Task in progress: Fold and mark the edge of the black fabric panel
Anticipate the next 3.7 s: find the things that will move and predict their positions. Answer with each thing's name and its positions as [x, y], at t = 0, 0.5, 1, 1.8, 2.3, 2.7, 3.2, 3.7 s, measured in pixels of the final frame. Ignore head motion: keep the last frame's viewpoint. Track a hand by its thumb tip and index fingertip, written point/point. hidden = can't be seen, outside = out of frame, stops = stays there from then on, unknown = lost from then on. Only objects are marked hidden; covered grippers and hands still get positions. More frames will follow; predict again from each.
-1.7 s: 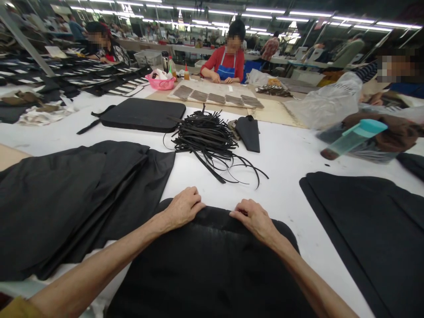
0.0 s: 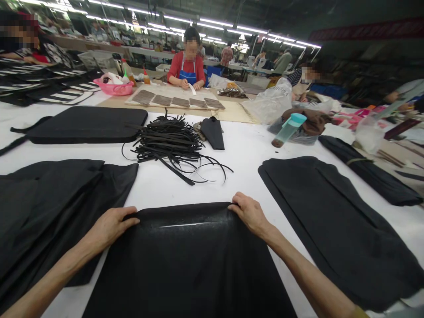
black fabric panel with slit: [189, 269] [191, 269] [190, 271] [189, 265] [200, 261] [200, 258] [201, 255] [206, 252]
right hand: [231, 206]/[234, 209] [234, 204]/[232, 210] [249, 206]/[246, 210] [245, 202]/[238, 203] [252, 223]/[238, 209] [252, 223]/[241, 211] [253, 221]/[242, 212] [255, 221]/[243, 214]

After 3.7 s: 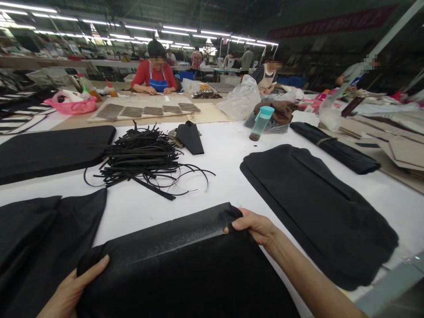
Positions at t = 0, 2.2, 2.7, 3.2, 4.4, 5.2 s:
black fabric panel with slit: [185, 283] [147, 312] [165, 299] [165, 309] [192, 303] outside

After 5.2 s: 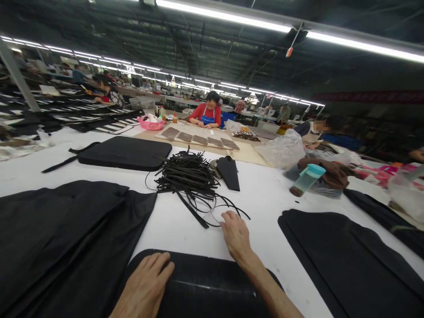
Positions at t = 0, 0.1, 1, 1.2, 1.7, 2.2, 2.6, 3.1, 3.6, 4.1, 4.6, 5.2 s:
thin curled black strip: [237, 208] [237, 208] [256, 208] [260, 210] [254, 208] stops
narrow black fabric strip: hidden hidden hidden hidden [193, 315] outside outside [210, 304] [206, 295] [206, 291] [207, 294] [209, 294]
narrow black fabric strip: hidden hidden [249, 198] [257, 237] outside outside outside outside outside [278, 317] [271, 309] [273, 307]
left hand: [157, 276]/[176, 266] [171, 257]/[184, 255] [188, 262]/[197, 264] [186, 275]/[194, 274] outside/[183, 291] [170, 303]/[166, 309] [168, 317]/outside [168, 293]/[158, 302] [163, 283]/[153, 301] [164, 280]/[155, 297] [158, 281]/[156, 292] [153, 286]/[153, 292]
right hand: [224, 221]/[221, 217] [221, 216]/[219, 210] [260, 175]/[256, 182] [250, 235]/[253, 245] outside outside outside [262, 303]/outside [258, 297]/[266, 315] [259, 296]/[267, 314] [257, 296]/[266, 312] [257, 294]/[264, 307]

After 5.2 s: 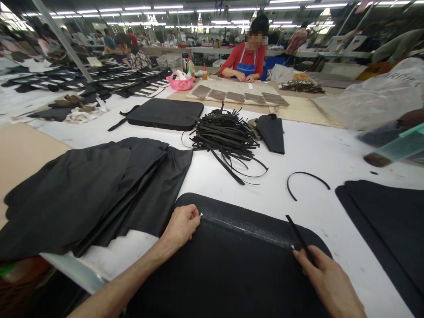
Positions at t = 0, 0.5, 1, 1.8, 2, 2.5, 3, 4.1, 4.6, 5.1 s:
narrow black fabric strip: [314, 262] [314, 263] [318, 267] [279, 275] [281, 272] [279, 292] [250, 262] [249, 226] [247, 225] [246, 224]
left hand: [196, 219]/[197, 223] [195, 217]/[194, 220] [196, 214]/[199, 213] [224, 269]/[233, 243] [205, 249]/[214, 233] [238, 268]/[234, 273] [209, 235]/[206, 244] [197, 209]/[200, 213] stops
right hand: [296, 248]/[301, 259] [297, 250]/[304, 264] [305, 254]/[307, 257] [299, 280]/[273, 247] [299, 277]/[276, 251] [269, 267]/[255, 245] [297, 285]/[304, 302] [297, 238]/[297, 245] [296, 237]/[297, 247] [294, 236]/[297, 247]

